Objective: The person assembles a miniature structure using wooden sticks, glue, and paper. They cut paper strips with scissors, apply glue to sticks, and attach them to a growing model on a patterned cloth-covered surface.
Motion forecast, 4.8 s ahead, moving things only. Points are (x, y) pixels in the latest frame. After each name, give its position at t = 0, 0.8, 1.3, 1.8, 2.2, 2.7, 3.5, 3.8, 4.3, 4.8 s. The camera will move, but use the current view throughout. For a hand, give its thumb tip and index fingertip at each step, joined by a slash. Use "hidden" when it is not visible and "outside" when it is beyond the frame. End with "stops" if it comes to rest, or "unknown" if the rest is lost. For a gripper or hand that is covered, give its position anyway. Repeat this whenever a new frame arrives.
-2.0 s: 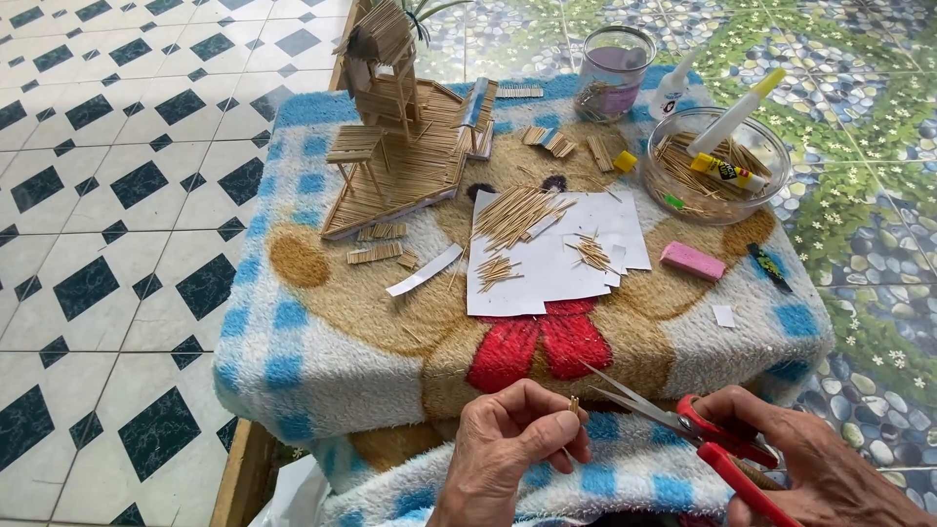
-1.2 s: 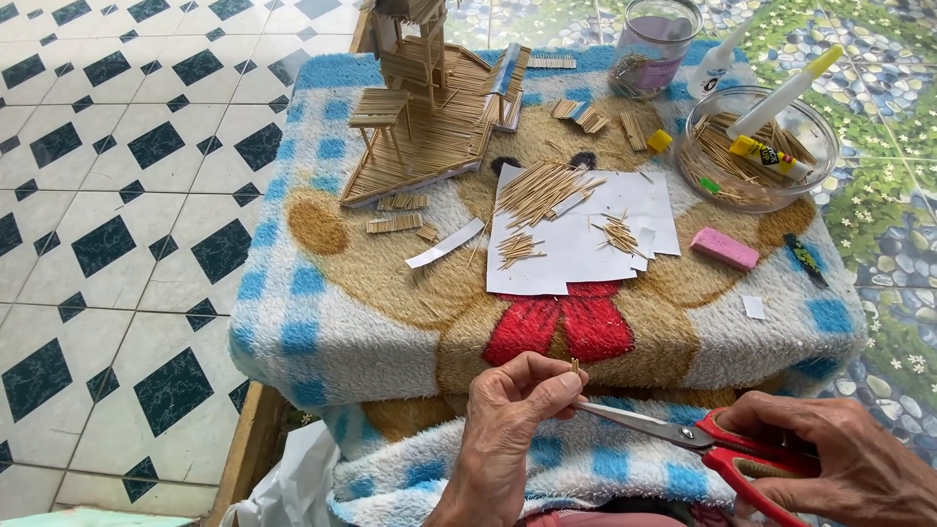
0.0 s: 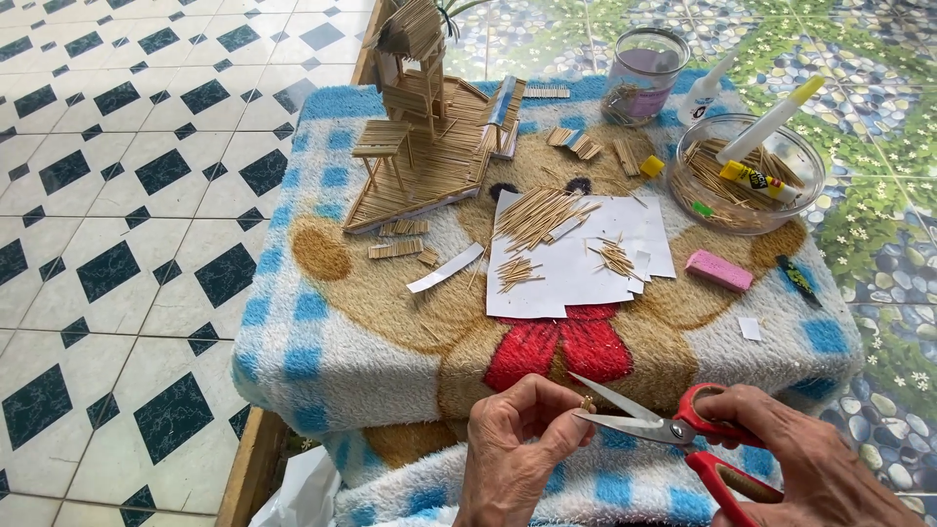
red-handled scissors: (685, 435) (632, 443) (594, 446) (593, 452) (593, 455) (598, 461) (599, 463) (605, 469) (612, 451) (704, 339)
small bunch of trimmed toothpicks: (589, 404) (580, 439) (571, 441) (563, 443) (558, 444) (554, 441) (548, 435) (554, 439) (547, 426) (543, 415)
left hand: (589, 415)/(586, 412) (577, 446)/(593, 433) (553, 444)/(556, 440) (557, 448)/(558, 447) (549, 458)/(558, 451) (551, 452)/(560, 451) (542, 462)/(556, 451) (550, 468)/(560, 457) (547, 437)/(549, 435) (541, 422)/(541, 420)
right hand: (700, 488)/(688, 423) (640, 521)/(639, 421) (620, 524)/(603, 433) outside/(602, 433) outside/(601, 436) (604, 478)/(608, 454) (591, 520)/(614, 455) (598, 492)/(636, 469) (602, 516)/(625, 443) (729, 362)/(726, 327)

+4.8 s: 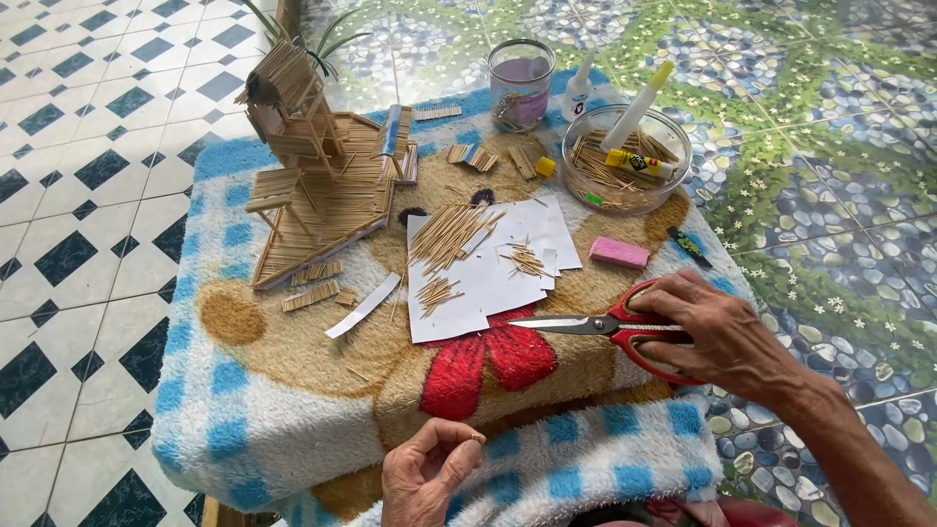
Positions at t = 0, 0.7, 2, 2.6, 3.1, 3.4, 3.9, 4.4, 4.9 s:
red-handled scissors: (616, 326) (591, 318) stops
pink block: (619, 253) (611, 248) (495, 430) (490, 438) (481, 471) (493, 469) (500, 446) (501, 447) (508, 443)
small bunch of trimmed toothpicks: (479, 438) (481, 433) (479, 450) (478, 454) (456, 394) (524, 267) hidden hidden hidden
left hand: (477, 445)/(478, 442) (483, 445)/(483, 442) (484, 451)/(488, 452) (488, 460)/(479, 461) (455, 397)/(457, 399) (516, 270)/(519, 278) (535, 245)/(534, 250) (525, 234)/(529, 248) (525, 236)/(528, 245)
right hand: (634, 346)/(626, 313) (616, 253)/(622, 235) (503, 440)/(481, 411) (502, 439)/(477, 418) (487, 483)/(473, 465) (493, 473)/(478, 453) (510, 450)/(494, 434) (512, 451)/(497, 430) (516, 450)/(501, 429)

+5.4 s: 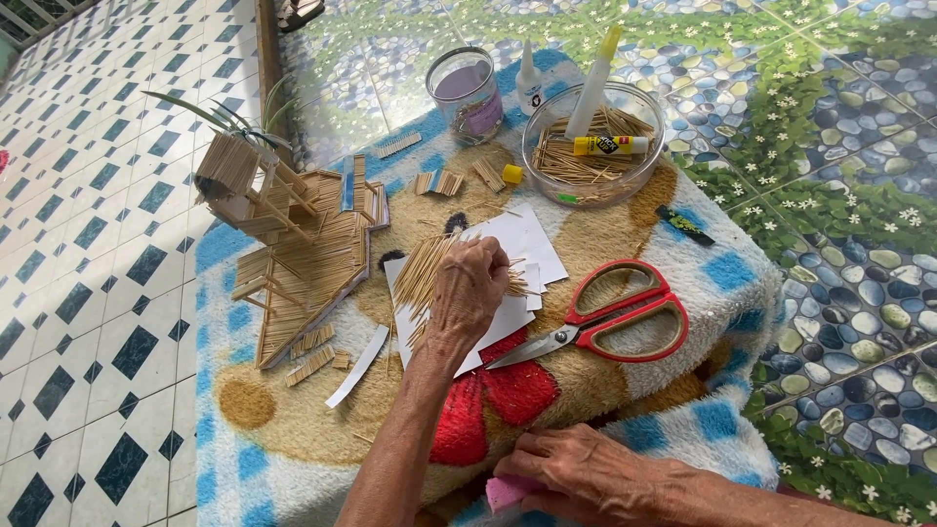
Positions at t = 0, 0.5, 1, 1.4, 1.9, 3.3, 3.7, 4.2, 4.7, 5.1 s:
pink block: (508, 490) (511, 491) (513, 492) (518, 492) (544, 348) (561, 260) stops
small bunch of short toothpicks: hidden hidden hidden hidden hidden hidden (404, 358) (427, 388) (398, 372) (442, 443)
left hand: (490, 270)/(500, 273) (496, 270)/(504, 270) (496, 262)/(498, 270) (499, 261)/(509, 265) (425, 299)/(422, 284) (341, 384)/(337, 386) (373, 387)/(374, 387) (426, 390)/(418, 391) (397, 381)/(399, 383) (438, 449)/(443, 447)
right hand: (518, 499)/(500, 476) (517, 500)/(503, 476) (519, 502)/(503, 475) (519, 500)/(506, 475) (549, 370)/(541, 334) (414, 343)/(419, 340) (427, 363)/(430, 360) (448, 373)/(441, 376) (417, 371)/(413, 356) (440, 436)/(449, 428)

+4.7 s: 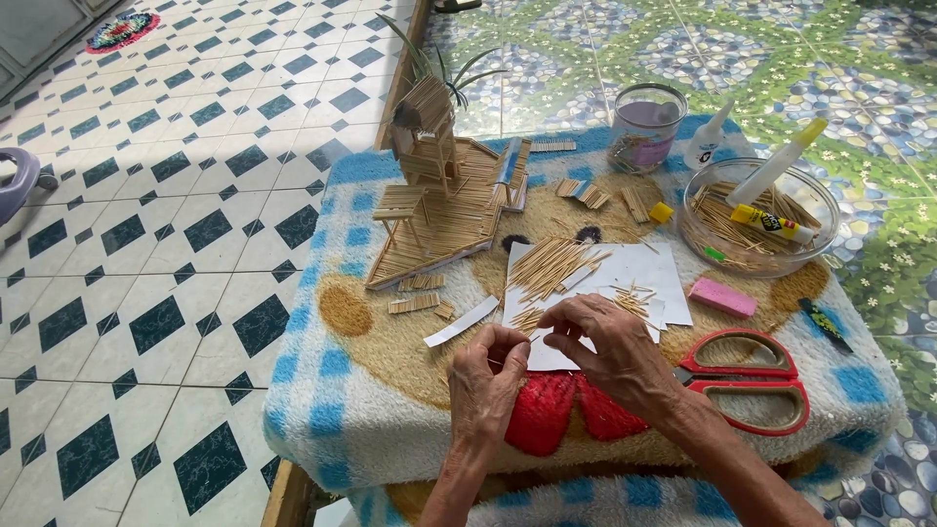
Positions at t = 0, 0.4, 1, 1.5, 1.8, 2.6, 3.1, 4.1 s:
small bunch of short toothpicks: (530, 337) (587, 410) (613, 450) (613, 453) (608, 455) (617, 470) (606, 452) (526, 396)
left hand: (526, 344)/(527, 346) (586, 413)/(584, 414) (615, 466)/(611, 452) (619, 466)/(599, 431) (618, 470)/(599, 428) (607, 456)/(602, 421) (617, 462)/(608, 460) (531, 406)/(532, 407)
right hand: (548, 343)/(547, 328) (590, 403)/(593, 400) (617, 436)/(625, 439) (614, 443)/(619, 444) (614, 445)/(609, 444) (615, 444)/(622, 458) (604, 443)/(613, 449) (602, 351)/(596, 345)

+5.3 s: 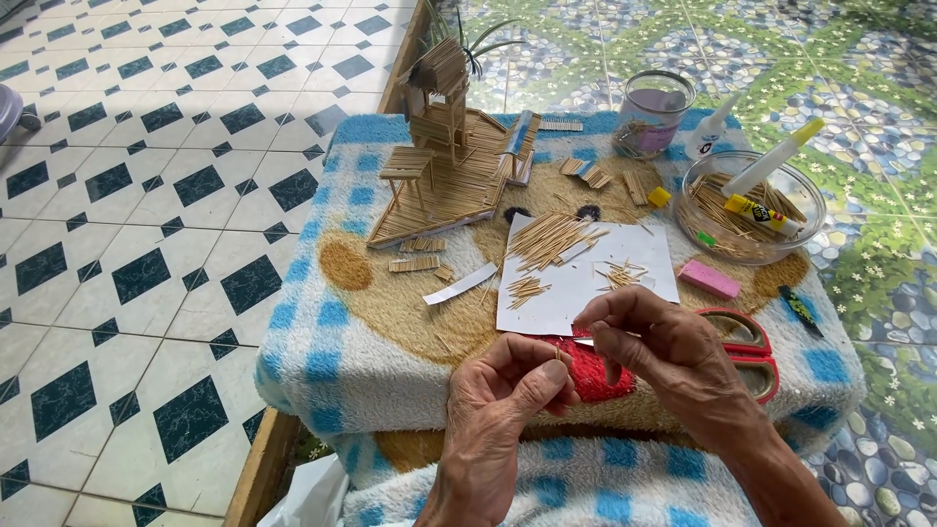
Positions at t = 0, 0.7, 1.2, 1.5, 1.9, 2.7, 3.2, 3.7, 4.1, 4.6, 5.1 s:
small bunch of short toothpicks: (559, 356) (566, 366) (569, 369) (571, 370) (571, 370) (579, 379) (566, 374) (491, 323) (483, 317) (520, 330) (566, 365)
left hand: (563, 365)/(562, 365) (567, 371)/(563, 367) (571, 375)/(567, 371) (573, 377)/(569, 374) (574, 373)/(570, 376) (578, 386)/(577, 389) (571, 373)/(568, 376) (497, 335)/(496, 322) (490, 328)/(491, 318) (523, 341)/(520, 333) (570, 376)/(568, 368)
right hand: (595, 336)/(581, 320) (578, 382)/(578, 375) (575, 393)/(585, 383) (572, 399)/(588, 371) (570, 414)/(573, 340) (591, 386)/(585, 370) (580, 366)/(579, 354) (535, 292)/(536, 287) (540, 282)/(540, 284) (574, 330)/(570, 326) (580, 373)/(587, 352)

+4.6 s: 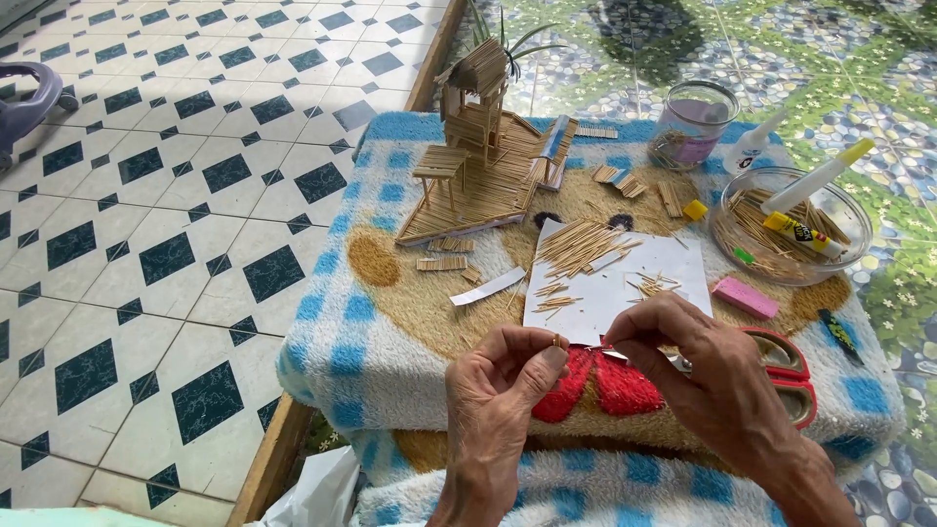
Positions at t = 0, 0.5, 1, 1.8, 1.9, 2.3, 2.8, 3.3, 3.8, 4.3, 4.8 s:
small bunch of short toothpicks: (561, 344) (610, 383) (603, 381) (591, 368) (587, 364) (589, 369) (596, 369) (601, 370) (535, 331) stops
left hand: (565, 355)/(560, 347) (614, 396)/(611, 387) (603, 385)/(597, 387) (589, 376)/(590, 372) (588, 374)/(590, 373) (591, 374)/(589, 371) (598, 381)/(591, 369) (603, 377)/(597, 373) (542, 341)/(535, 336) (529, 336)/(525, 331) (536, 340)/(532, 334)
right hand: (616, 347)/(612, 342) (625, 393)/(634, 372) (604, 422)/(612, 350) (592, 419)/(594, 351) (592, 420)/(597, 338) (586, 404)/(587, 355) (593, 405)/(594, 360) (595, 412)/(602, 338) (597, 305)/(593, 300) (569, 298)/(574, 299) (577, 301)/(577, 304)

